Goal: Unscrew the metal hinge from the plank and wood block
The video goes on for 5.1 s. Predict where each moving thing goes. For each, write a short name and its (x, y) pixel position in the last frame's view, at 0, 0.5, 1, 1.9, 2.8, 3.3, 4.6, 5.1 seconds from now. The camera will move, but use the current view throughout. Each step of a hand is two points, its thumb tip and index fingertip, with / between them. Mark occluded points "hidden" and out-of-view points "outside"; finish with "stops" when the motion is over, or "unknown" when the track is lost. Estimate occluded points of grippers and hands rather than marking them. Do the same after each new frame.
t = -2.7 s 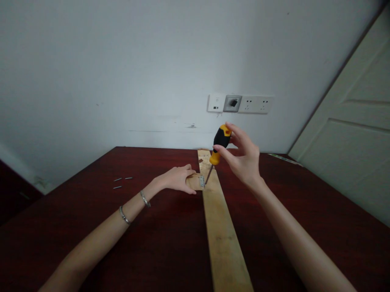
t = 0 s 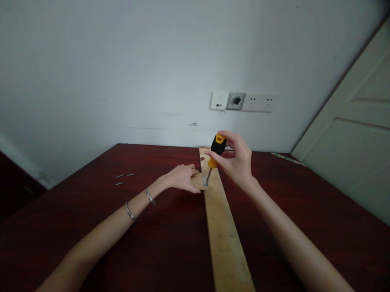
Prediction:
right hand: (209, 152)/(217, 135) (209, 150)/(219, 136) (216, 148)/(219, 128) (222, 143)/(225, 128) (217, 147)/(219, 127) (212, 150)/(217, 125) stops

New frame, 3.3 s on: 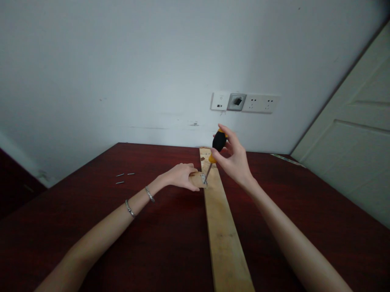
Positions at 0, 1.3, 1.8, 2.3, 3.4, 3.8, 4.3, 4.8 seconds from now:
right hand: (213, 150)/(217, 125) (213, 148)/(220, 124) (211, 150)/(219, 126) (211, 152)/(220, 125) (219, 145)/(215, 130) (216, 150)/(215, 127) (210, 152)/(213, 131) (206, 155)/(212, 136)

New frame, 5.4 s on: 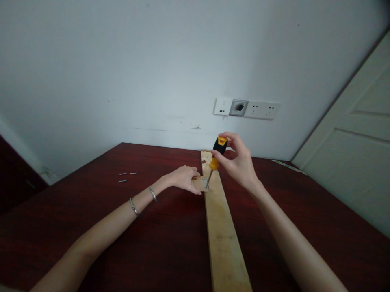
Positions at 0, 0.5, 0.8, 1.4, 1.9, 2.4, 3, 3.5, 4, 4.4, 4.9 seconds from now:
yellow and black screwdriver: (217, 156) (218, 156) (215, 155) (231, 149) (228, 171) (225, 180) (225, 181) (226, 180) (228, 177) (221, 176) (218, 184)
metal hinge: (205, 183) (205, 183) (205, 183) (205, 183) (202, 176) (204, 180) (207, 183) (208, 181) (208, 174) (202, 172) (196, 185)
small wood block: (199, 184) (198, 184) (197, 182) (196, 182) (194, 177) (196, 180) (196, 180) (197, 180) (194, 174) (151, 154) (136, 161)
small metal screw: hidden hidden hidden hidden hidden hidden hidden hidden hidden (198, 175) (191, 189)
left hand: (201, 196)/(199, 181) (200, 196)/(198, 181) (199, 194)/(197, 181) (198, 194)/(199, 178) (196, 189)/(197, 172) (197, 192)/(200, 176) (196, 193)/(198, 176) (197, 193)/(200, 176) (193, 187)/(196, 168) (153, 164)/(150, 155) (138, 166)/(134, 160)
right hand: (215, 152)/(218, 138) (216, 153)/(218, 134) (211, 154)/(216, 133) (228, 144)/(237, 123) (214, 166)/(211, 157) (205, 176)/(209, 174) (207, 179)/(207, 176) (208, 177)/(210, 174) (208, 170)/(211, 167) (203, 166)/(206, 163) (196, 177)/(198, 171)

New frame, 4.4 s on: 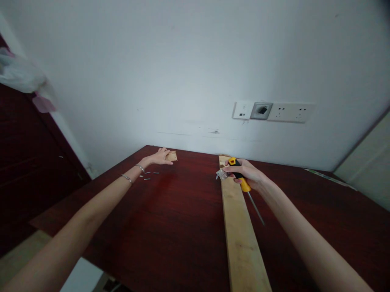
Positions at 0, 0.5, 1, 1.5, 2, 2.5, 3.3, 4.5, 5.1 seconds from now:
yellow and black screwdriver: (242, 180) (239, 188) (248, 191) (243, 188) (242, 194) (236, 192) (213, 188) (168, 188) (168, 179)
metal hinge: (221, 174) (216, 186) (221, 187) (217, 183) (215, 186) (212, 185) (193, 190) (156, 197) (155, 196)
small wood block: (172, 156) (158, 161) (158, 161) (155, 163) stops
small metal screw: (217, 178) (210, 191) (215, 191) (211, 186) (209, 189) (205, 185) (191, 173) (133, 176) (131, 175)
left hand: (173, 165)/(171, 156) (160, 166)/(157, 160) (160, 167)/(158, 158) (193, 177)/(199, 168) (209, 195)/(213, 174) (206, 193)/(208, 185) (190, 172)/(190, 172) (136, 176)/(131, 176) (134, 168)/(132, 172)
right hand: (222, 169)/(225, 166) (215, 179)/(218, 173) (220, 179)/(223, 173) (217, 175)/(221, 169) (215, 179)/(221, 172) (212, 178)/(216, 172) (193, 184)/(194, 179) (153, 192)/(156, 191) (152, 179)/(156, 179)

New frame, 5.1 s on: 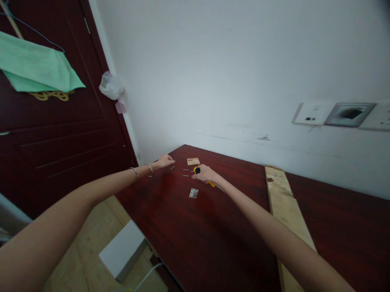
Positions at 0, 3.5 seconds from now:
yellow and black screwdriver: (207, 179) (161, 182)
left hand: (176, 162)/(173, 165) (236, 163)/(247, 166)
right hand: (192, 176)/(195, 176) (289, 260)/(294, 233)

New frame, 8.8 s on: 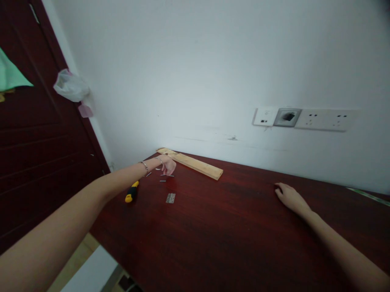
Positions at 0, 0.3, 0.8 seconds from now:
small metal screw: (163, 181) (161, 183) (149, 186)
left hand: (178, 172)/(178, 171) (163, 183)/(161, 182) (165, 176)/(164, 176)

